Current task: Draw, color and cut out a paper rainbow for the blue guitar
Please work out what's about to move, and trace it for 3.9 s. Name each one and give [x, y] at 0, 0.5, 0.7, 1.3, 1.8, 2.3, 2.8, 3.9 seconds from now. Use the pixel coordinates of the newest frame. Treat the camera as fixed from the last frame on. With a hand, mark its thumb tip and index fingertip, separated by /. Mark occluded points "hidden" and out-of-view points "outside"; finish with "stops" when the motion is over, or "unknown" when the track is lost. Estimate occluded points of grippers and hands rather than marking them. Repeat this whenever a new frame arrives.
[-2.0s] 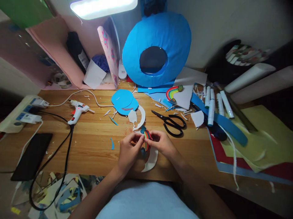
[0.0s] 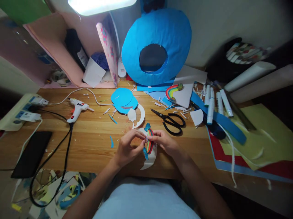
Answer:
left hand: [144, 140]/[146, 140] [146, 140]/[145, 139] [146, 140]/[146, 139] [144, 140]/[149, 139] [143, 136]/[144, 138] [141, 132]/[143, 136] [143, 133]/[144, 136] [146, 135]/[145, 137]
right hand: [147, 137]/[146, 140] [148, 136]/[148, 141] [148, 136]/[147, 141] [147, 138]/[146, 141] [147, 138]/[144, 140] [147, 137]/[142, 138] [145, 137]/[144, 133] [148, 138]/[149, 136]

